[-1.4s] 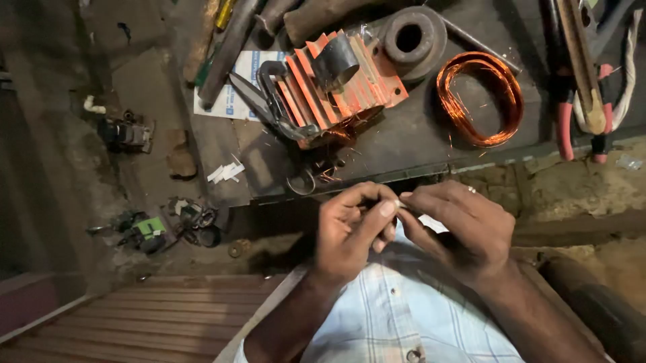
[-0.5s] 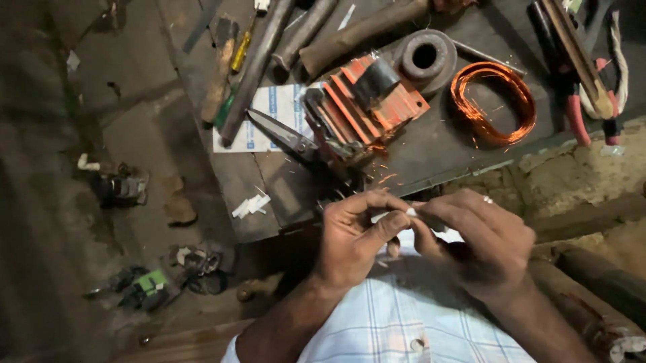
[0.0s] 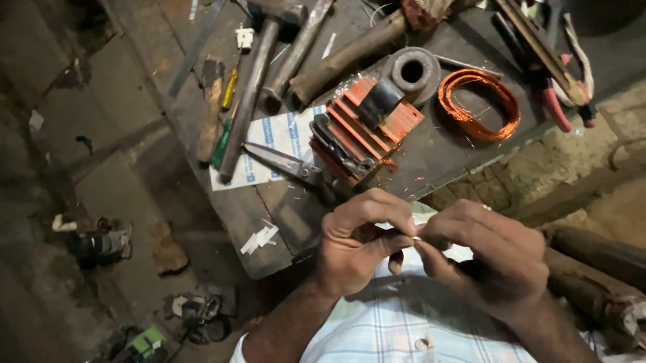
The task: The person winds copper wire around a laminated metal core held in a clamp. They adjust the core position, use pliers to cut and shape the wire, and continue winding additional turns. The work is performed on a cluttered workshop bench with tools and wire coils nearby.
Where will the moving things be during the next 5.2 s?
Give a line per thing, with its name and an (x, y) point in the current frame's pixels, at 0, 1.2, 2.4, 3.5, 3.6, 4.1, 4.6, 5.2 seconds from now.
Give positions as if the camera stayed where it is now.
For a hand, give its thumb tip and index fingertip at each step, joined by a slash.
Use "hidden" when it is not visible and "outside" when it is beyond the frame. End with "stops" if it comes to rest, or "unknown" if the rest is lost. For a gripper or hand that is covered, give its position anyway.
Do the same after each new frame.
orange finned motor housing with copper windings: (363, 127) (363, 127) (363, 127) (363, 127) (363, 127) (402, 128) (389, 144) (376, 155)
small white insulation paper strip: (416, 239) (409, 241) (403, 244) (451, 158) hidden hidden hidden hidden
left hand: (409, 241)/(409, 228) (404, 249)/(405, 227) (404, 255)/(400, 224) (355, 229)/(351, 209) (348, 211)/(346, 190) (315, 163)/(312, 147) (352, 155)/(335, 106) (346, 142)/(336, 113)
right hand: (419, 248)/(430, 228) (415, 250)/(425, 230) (432, 262)/(426, 238) (452, 197)/(465, 156) (437, 194)/(454, 152) (416, 173)/(432, 149) (405, 178)/(435, 159) (402, 177)/(428, 164)

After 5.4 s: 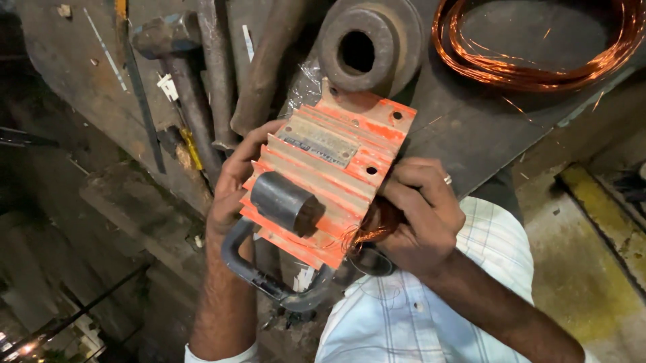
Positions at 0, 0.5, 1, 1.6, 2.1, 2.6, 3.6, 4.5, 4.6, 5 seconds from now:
orange finned motor housing with copper windings: (321, 179) (312, 179) (311, 177) (309, 169) (303, 162) (304, 154) (294, 154) (315, 158) (314, 161) (318, 165)
small white insulation paper strip: hidden hidden hidden hidden hidden (374, 179) hidden (388, 164) (386, 164) (384, 177)
left hand: (249, 195)/(283, 125) (251, 184)/(282, 126) (250, 184)/(275, 140) (253, 170)/(272, 147) (272, 148)/(273, 122) (285, 130)/(288, 102) (285, 123)/(295, 95) (287, 123)/(302, 94) (288, 123)/(302, 95) (284, 124)/(300, 100)
right hand: (355, 195)/(379, 178) (356, 196)/(375, 180) (365, 200)/(376, 184) (369, 208)/(364, 184) (382, 207)/(376, 180) (383, 219)/(375, 194) (396, 191)/(397, 160) (403, 173)/(404, 154) (405, 171)/(403, 152) (411, 195)/(402, 166)

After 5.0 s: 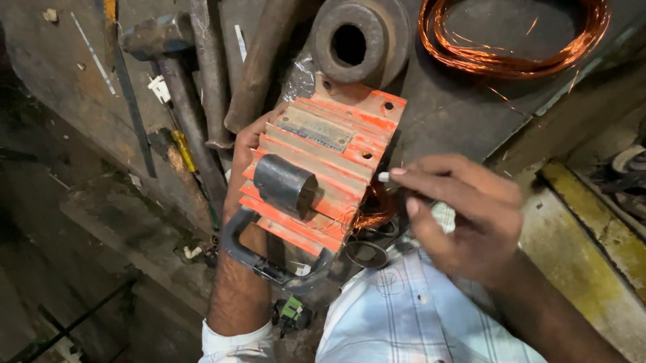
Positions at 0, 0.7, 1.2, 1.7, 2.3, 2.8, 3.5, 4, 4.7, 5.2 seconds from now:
orange finned motor housing with copper windings: (319, 168) (318, 174) (318, 178) (322, 175) (312, 164) (321, 153) (310, 161) (309, 160) (320, 166) (321, 162)
left hand: (289, 126)/(304, 104) (290, 137)/(300, 119) (292, 140)/(300, 123) (294, 149)/(296, 135) (272, 136)/(278, 127) (283, 132)/(277, 143) (278, 140)/(276, 142) (274, 127)/(270, 134) (285, 136)/(290, 123) (278, 133)/(276, 149)
right hand: (409, 193)/(401, 166) (367, 204)/(370, 182) (363, 200)/(374, 179) (371, 203)/(375, 181) (369, 198)/(371, 176) (377, 203)/(362, 164) (370, 204)/(359, 174) (369, 204)/(374, 191) (374, 199)/(377, 170) (376, 192)/(374, 169)

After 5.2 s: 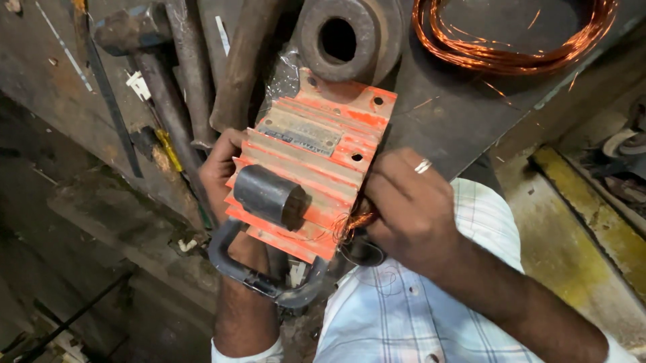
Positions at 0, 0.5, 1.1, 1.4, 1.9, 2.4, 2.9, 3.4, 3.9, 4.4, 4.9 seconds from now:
orange finned motor housing with copper windings: (307, 171) (301, 176) (303, 177) (301, 177) (301, 176) (298, 179) (299, 184) (307, 181) (301, 188) (283, 181) (290, 178)
left hand: (261, 143)/(260, 157) (259, 142)/(259, 151) (272, 147)/(274, 125) (265, 154)/(268, 151) (264, 152)/(252, 167) (267, 152)/(268, 130) (264, 159)/(265, 149) (275, 160)/(263, 163) (272, 161)/(274, 136) (263, 156)/(261, 136) (264, 158)/(261, 139)
right hand: (364, 201)/(362, 178) (360, 237)/(361, 209) (347, 209)/(362, 183) (357, 207)/(363, 188) (368, 226)/(356, 205) (356, 221)/(360, 188) (359, 209)/(357, 186) (374, 229)/(362, 199) (372, 234)/(362, 209) (362, 212)/(368, 203) (362, 221)/(361, 196)

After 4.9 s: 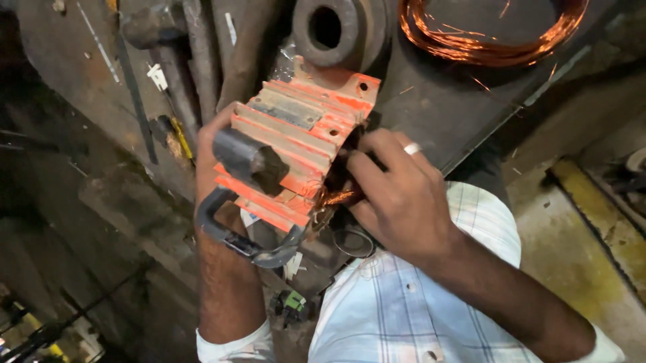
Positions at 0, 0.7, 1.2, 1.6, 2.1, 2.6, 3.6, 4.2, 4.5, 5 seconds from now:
orange finned motor housing with copper windings: (291, 148) (293, 159) (290, 151) (295, 131) (326, 116) (331, 104) (346, 66) (347, 45) (342, 44) (337, 59)
large metal scissors: (350, 241) (350, 241) (350, 241) (350, 241) (350, 241) (350, 241) (328, 127) (316, 141) stops
left hand: (267, 131)/(265, 115) (273, 147)/(263, 98) (271, 138)/(271, 94) (263, 133)/(245, 93) (254, 184)/(237, 154) (265, 208)/(251, 182) (409, 128)/(383, 101) (436, 129)/(428, 107) (468, 127)/(475, 85) (378, 191)/(356, 167)
right hand: (357, 190)/(355, 162) (377, 188)/(353, 181) (365, 198)/(343, 168) (381, 174)/(351, 146) (424, 142)/(377, 151) (386, 150)/(384, 147) (347, 63)/outside (374, 70)/outside (365, 54)/outside (323, 54)/(327, 23)

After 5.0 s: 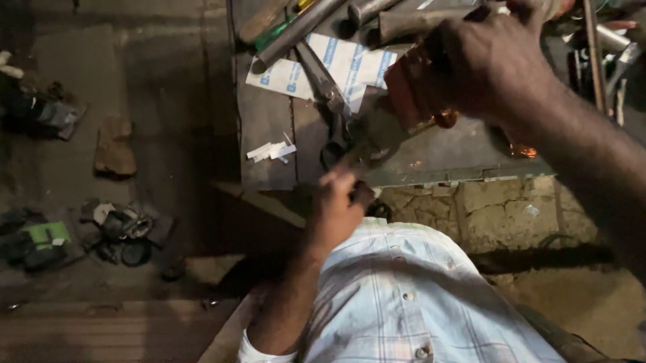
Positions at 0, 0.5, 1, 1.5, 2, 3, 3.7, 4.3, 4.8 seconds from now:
orange finned motor housing with copper windings: (424, 86) (453, 95) (474, 129) (478, 143) (478, 143) (485, 149) (482, 160) (480, 168) (474, 157)
left hand: (364, 190)/(372, 162) (351, 173)/(355, 159) (430, 135)/(425, 111) (450, 162)/(438, 153) (439, 155)/(424, 149) (447, 180)/(469, 167) (435, 203)/(451, 189) (434, 203)/(449, 199) (430, 190)/(440, 184)
right hand: (428, 76)/(437, 61) (465, 76)/(473, 44) (529, 174)/(502, 167) (524, 170)/(514, 161) (495, 198)/(495, 177) (470, 217)/(476, 202) (461, 221)/(472, 206) (465, 231)/(478, 220) (455, 215)/(468, 210)

